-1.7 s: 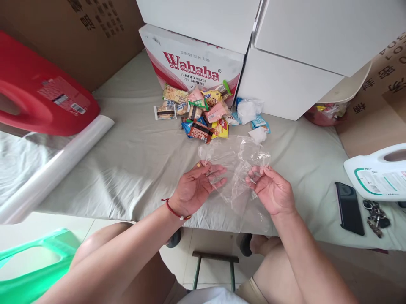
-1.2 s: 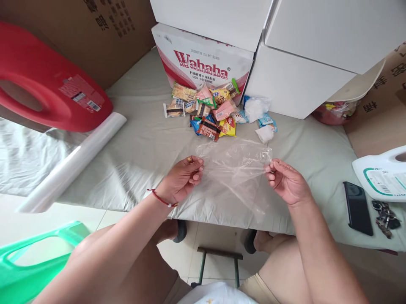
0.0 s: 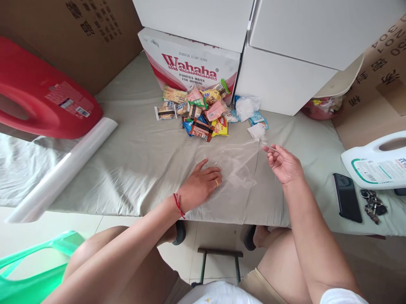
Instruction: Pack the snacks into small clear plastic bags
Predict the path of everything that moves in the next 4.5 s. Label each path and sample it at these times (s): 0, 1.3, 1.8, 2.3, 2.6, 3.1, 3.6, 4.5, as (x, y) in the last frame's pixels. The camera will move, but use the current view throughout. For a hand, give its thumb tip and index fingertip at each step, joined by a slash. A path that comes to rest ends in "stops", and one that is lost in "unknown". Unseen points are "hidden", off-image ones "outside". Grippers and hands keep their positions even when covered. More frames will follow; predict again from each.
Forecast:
clear plastic film sheet: (236, 167) (235, 163) (233, 165) (234, 168) (235, 172) (230, 179) (219, 180) (217, 179)
left hand: (217, 185)/(222, 188) (200, 186)/(200, 191) (194, 186)/(196, 193) (204, 194)/(211, 193) (209, 169)/(214, 172) (213, 180)/(216, 169) (195, 171)/(193, 154) (190, 132)/(185, 138)
right hand: (272, 145)/(274, 149) (267, 164)/(272, 172) (266, 168)/(275, 173) (229, 194)/(230, 184) (229, 200)/(225, 207) (204, 244)/(209, 243) (230, 182)/(233, 168) (233, 182)/(234, 169)

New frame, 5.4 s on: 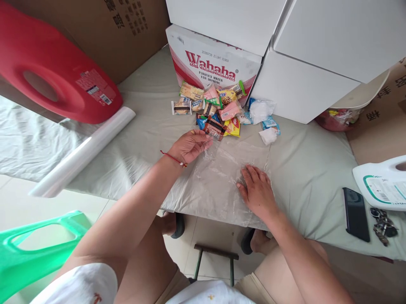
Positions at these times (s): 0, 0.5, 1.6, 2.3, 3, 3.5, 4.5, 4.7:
clear plastic film sheet: (225, 179) (225, 179) (224, 179) (239, 175) (241, 170) (242, 169) (263, 177) (264, 180)
left hand: (210, 139)/(204, 133) (210, 142)/(207, 138) (205, 138)/(200, 134) (214, 135)/(209, 139) (216, 138)/(204, 134) (216, 132)/(207, 137) (255, 202)/(246, 170) (252, 198)/(238, 187)
right hand: (240, 183)/(241, 170) (240, 183)/(241, 171) (240, 183)/(241, 170) (241, 183)/(241, 171) (240, 184)/(241, 169) (245, 181)/(243, 164) (233, 189)/(225, 173) (234, 184)/(229, 167)

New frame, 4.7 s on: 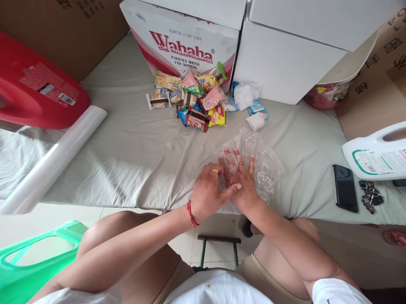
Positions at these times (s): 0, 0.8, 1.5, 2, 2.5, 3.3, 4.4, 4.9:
clear plastic film sheet: (252, 167) (233, 149) (226, 152) (239, 165) (251, 178) (237, 168) (236, 163) (234, 165)
left hand: (241, 187)/(227, 178) (197, 145)/(191, 146) (199, 143)/(194, 143) (206, 143)/(197, 139) (236, 185)/(243, 181) (214, 135)/(211, 140) (200, 138)/(195, 133) (198, 139)/(195, 130)
right hand: (224, 174)/(217, 159) (229, 173)/(231, 158) (230, 179)/(228, 179) (213, 194)/(209, 196) (201, 195)/(200, 184) (209, 201)/(202, 196) (212, 203)/(208, 204) (202, 203)/(199, 201)

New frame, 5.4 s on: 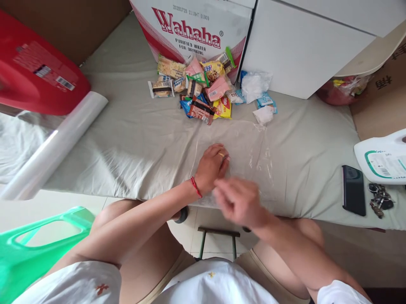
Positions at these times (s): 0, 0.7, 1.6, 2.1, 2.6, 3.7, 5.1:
clear plastic film sheet: (238, 160) (227, 165) (220, 170) stops
yellow Nabati wafer packet: (223, 108) (223, 108) (223, 108) (223, 108) (225, 108) (220, 159) (217, 156)
red-brown snack packet: (202, 112) (202, 112) (202, 112) (202, 112) (202, 112) (202, 112) (224, 91)
left hand: (227, 157)/(229, 158) (212, 150)/(213, 139) (218, 159)/(212, 141) (216, 159)/(213, 141) (218, 158)/(207, 140) (202, 150)/(199, 137) (201, 154)/(201, 138)

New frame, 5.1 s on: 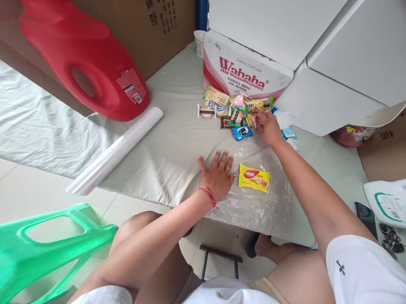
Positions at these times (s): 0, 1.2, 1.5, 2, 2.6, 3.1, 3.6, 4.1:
yellow Nabati wafer packet: (254, 178) (254, 178) (254, 178) (254, 178) (254, 178) (254, 178) (255, 176) (263, 183)
light blue cracker packet: hidden hidden hidden (274, 128) (322, 149) (257, 178) (257, 181) (258, 182)
red-brown snack packet: (258, 122) (267, 144) (257, 142) (253, 152) stops
left hand: (235, 172)/(233, 158) (234, 173)/(232, 158) (233, 172)/(232, 158) (232, 170)/(231, 159) (225, 165)/(224, 154) (239, 166)/(239, 162) (244, 188)/(251, 181) (244, 163)/(247, 149)
right hand: (255, 123)/(252, 114) (275, 131)/(272, 131) (256, 133)/(257, 138) (281, 136)/(285, 134) (327, 144)/(323, 142) (258, 170)/(256, 166) (255, 184)/(251, 172) (270, 157)/(267, 158)

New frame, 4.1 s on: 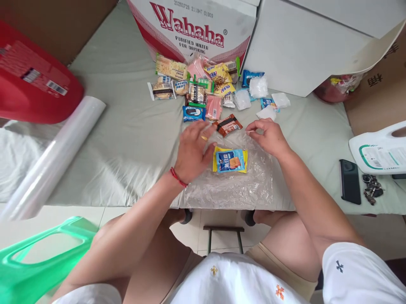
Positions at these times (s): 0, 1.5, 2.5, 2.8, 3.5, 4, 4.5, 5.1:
clear plastic film sheet: (233, 173) (238, 175) (242, 172) (243, 173) (237, 171) (232, 177) (238, 189) (242, 181)
light blue cracker packet: (230, 161) (230, 161) (220, 157) (224, 161) (221, 162) (222, 177) stops
left hand: (215, 144)/(216, 128) (204, 161)/(230, 156) (226, 176)/(251, 171) (209, 182)/(214, 189) (219, 147)/(211, 144) (198, 156)/(194, 163) (197, 181)/(221, 166) (208, 176)/(207, 177)
right hand: (246, 132)/(245, 133) (262, 142)/(261, 140) (259, 208)/(254, 195) (261, 207)/(255, 204) (227, 196)/(229, 188) (254, 207)/(247, 207) (249, 217)/(242, 217) (272, 200)/(267, 201)

